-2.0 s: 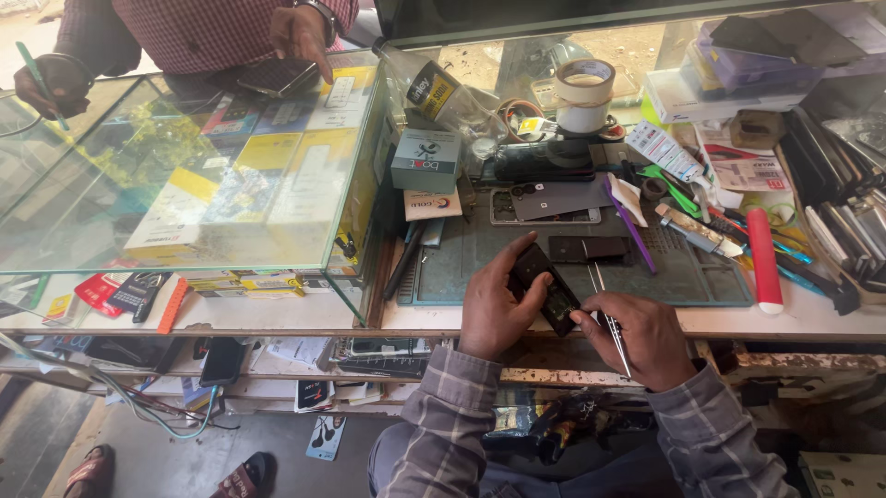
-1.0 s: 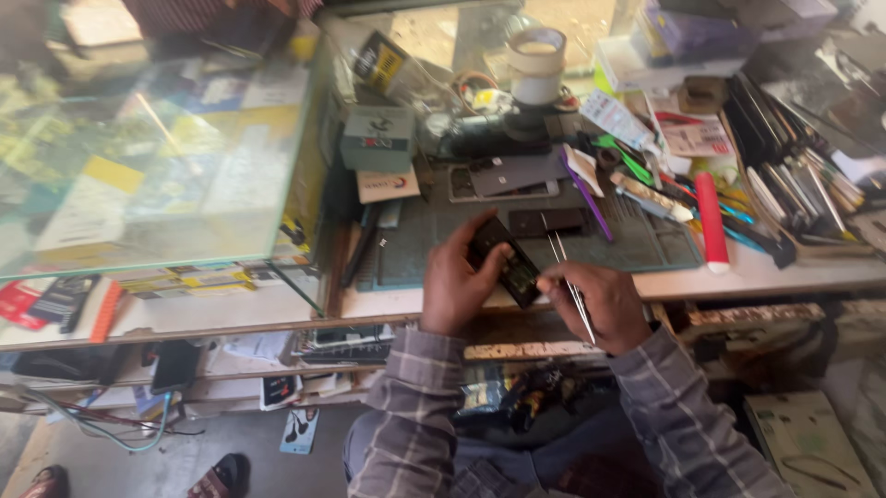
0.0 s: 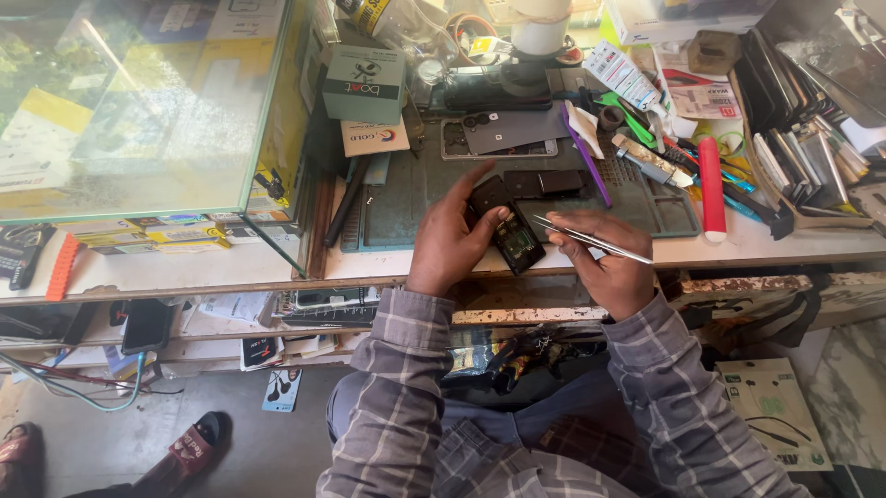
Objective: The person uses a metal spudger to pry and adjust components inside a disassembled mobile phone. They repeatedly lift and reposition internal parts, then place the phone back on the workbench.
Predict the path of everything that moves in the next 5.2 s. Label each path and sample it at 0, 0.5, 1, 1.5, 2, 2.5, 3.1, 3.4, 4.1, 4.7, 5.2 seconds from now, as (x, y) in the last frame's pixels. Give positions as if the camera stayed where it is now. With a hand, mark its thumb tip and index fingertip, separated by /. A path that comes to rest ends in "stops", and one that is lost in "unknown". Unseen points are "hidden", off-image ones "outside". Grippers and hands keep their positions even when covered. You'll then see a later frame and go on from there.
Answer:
metal tweezers: (592, 239) (588, 241) (588, 251) (588, 251) (588, 251) (582, 254) (588, 254) (668, 212) (612, 237) (600, 243) (602, 243)
left hand: (507, 211)/(491, 160) (506, 215)/(491, 167) (508, 214)/(495, 168) (507, 213)/(495, 169) (512, 212)/(498, 167) (508, 210)/(496, 167) (511, 212)/(498, 166) (509, 211)/(496, 167) (514, 210)/(493, 172) (514, 225)/(495, 169) (517, 221)/(488, 186)
right hand: (560, 237)/(555, 217) (554, 239)/(551, 221) (553, 243)/(552, 228) (549, 243)/(551, 228) (551, 242)/(557, 228) (548, 241)/(558, 233) (553, 245)/(559, 226) (656, 185)/(648, 174) (587, 215)/(587, 196) (573, 223)/(571, 203) (572, 224)/(571, 204)

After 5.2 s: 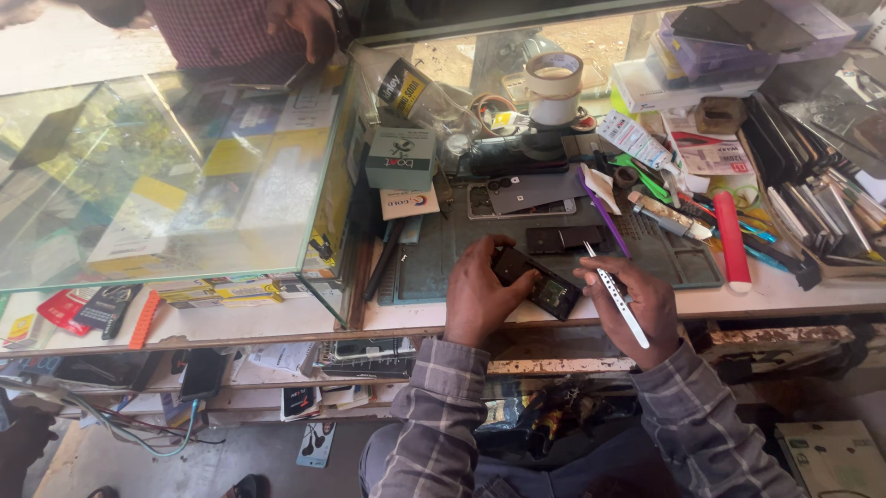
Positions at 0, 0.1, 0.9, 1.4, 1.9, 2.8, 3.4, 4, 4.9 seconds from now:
metal tweezers: (616, 295) (615, 296) (611, 298) (611, 298) (609, 297) (612, 299) (620, 295) (597, 312) (612, 312)
right hand: (586, 277)/(584, 259) (586, 279)/(584, 261) (583, 281)/(582, 263) (581, 280)/(581, 263) (581, 280)/(580, 262) (584, 283)/(583, 263) (581, 287)/(581, 272) (561, 311)/(569, 299) (567, 304)/(584, 301)

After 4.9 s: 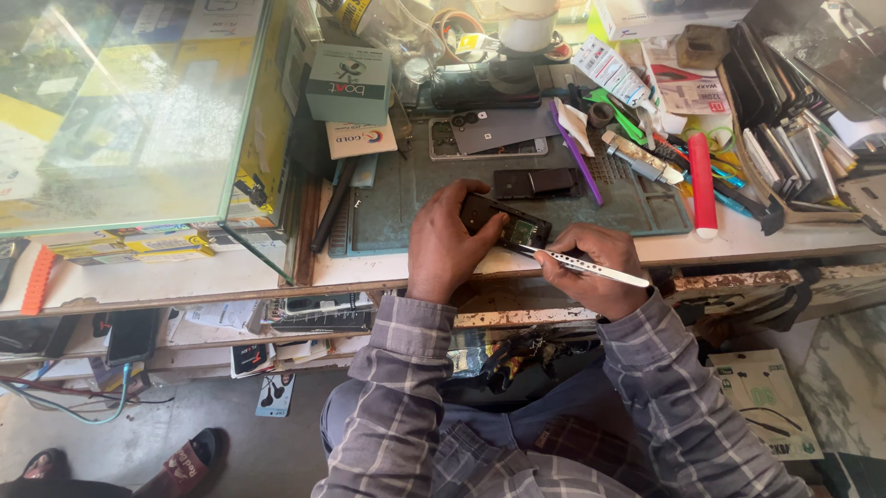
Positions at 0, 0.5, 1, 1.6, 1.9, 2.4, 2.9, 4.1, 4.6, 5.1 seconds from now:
metal tweezers: (586, 266) (582, 265) (592, 264) (581, 262) (596, 265) (588, 267) (589, 267) (603, 262) (602, 258) (590, 253)
left hand: (500, 219)/(482, 190) (501, 218)/(482, 190) (500, 216)/(479, 187) (500, 217)/(480, 188) (500, 218)/(479, 189) (503, 217)/(484, 188) (505, 216)/(484, 188) (514, 231)/(485, 189) stops
right hand: (539, 256)/(557, 254) (536, 259)/(553, 256) (545, 255)/(562, 256) (537, 260)/(549, 258) (545, 254)/(563, 264) (541, 260)/(560, 260) (539, 260)/(553, 257) (567, 234)/(563, 217) (564, 237)/(568, 229) (553, 239)/(557, 227)

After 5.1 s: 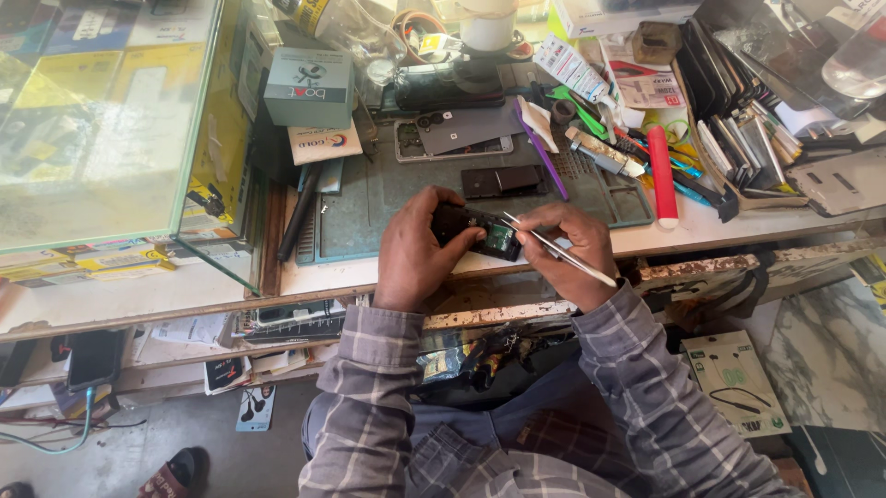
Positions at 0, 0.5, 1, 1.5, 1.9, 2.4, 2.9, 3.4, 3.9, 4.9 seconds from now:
opened black mobile phone: (479, 232) (480, 231) (480, 230) (479, 231) (480, 231) (480, 231) (486, 238) (489, 240) (492, 245) (490, 249)
metal tweezers: (559, 250) (575, 249) (572, 219) (566, 217) (564, 217) (605, 231) (617, 267) (640, 335) (573, 254) (541, 258)
right hand: (522, 238)/(526, 226) (528, 230)/(533, 223) (525, 221)/(531, 214) (523, 221)/(529, 215) (517, 223)/(524, 217) (570, 216)/(562, 214) (840, 302)/(682, 291) (702, 382)/(567, 347) (537, 223)/(532, 216) (504, 246)/(508, 223)

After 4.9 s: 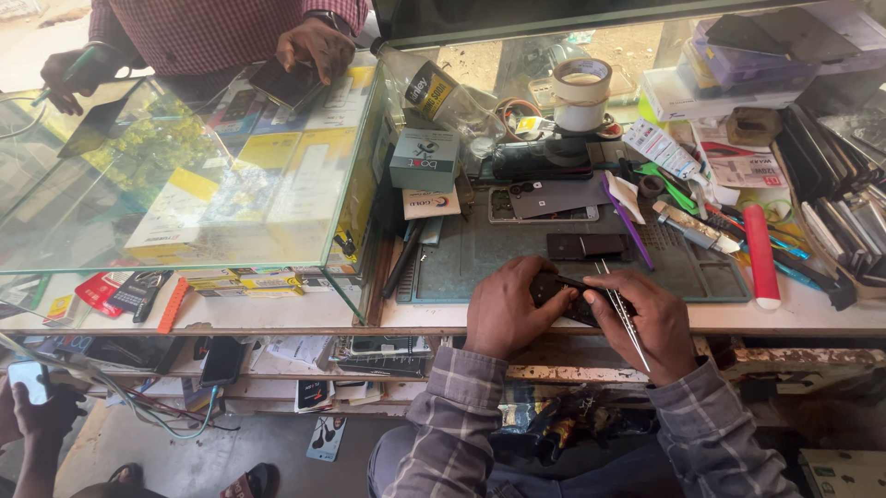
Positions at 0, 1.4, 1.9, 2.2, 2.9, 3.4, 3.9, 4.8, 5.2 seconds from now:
metal tweezers: (623, 315) (621, 317) (621, 316) (622, 320) (621, 319) (623, 319) (622, 320) (696, 325) (711, 314)
right hand: (587, 300)/(591, 280) (583, 301)/(588, 282) (584, 302)/(587, 283) (583, 303)/(586, 284) (583, 303)/(586, 284) (585, 305)/(589, 286) (584, 304)/(587, 285) (682, 301)/(658, 328) (686, 281)/(673, 314)

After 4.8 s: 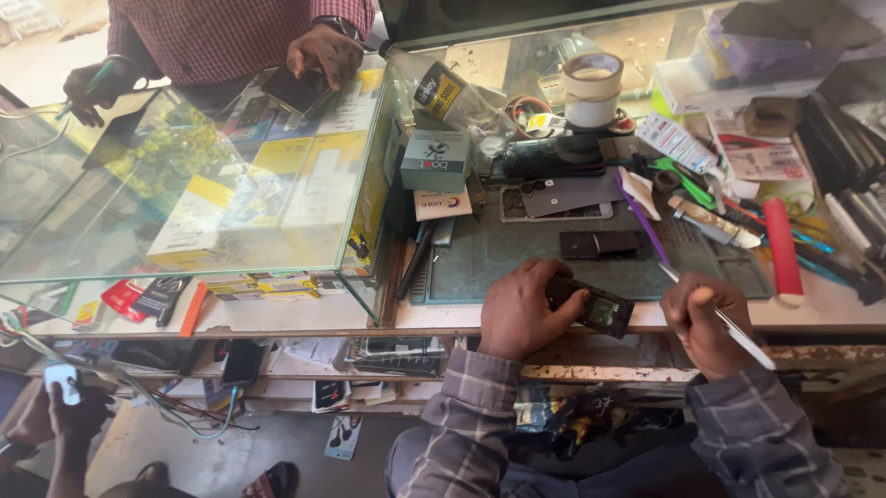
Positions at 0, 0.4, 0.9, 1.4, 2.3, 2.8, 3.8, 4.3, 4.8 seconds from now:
metal tweezers: (718, 317) (734, 305) (678, 320) (705, 322) (652, 318) (653, 317) (657, 310) (703, 313) (703, 303)
right hand: (702, 293)/(678, 321) (706, 272)/(694, 306) (634, 295)/(657, 317) (681, 330)/(648, 322) (608, 308)/(613, 291) (611, 308)/(614, 291) (623, 292)/(620, 279) (677, 321)/(637, 275) (645, 300)/(652, 254)

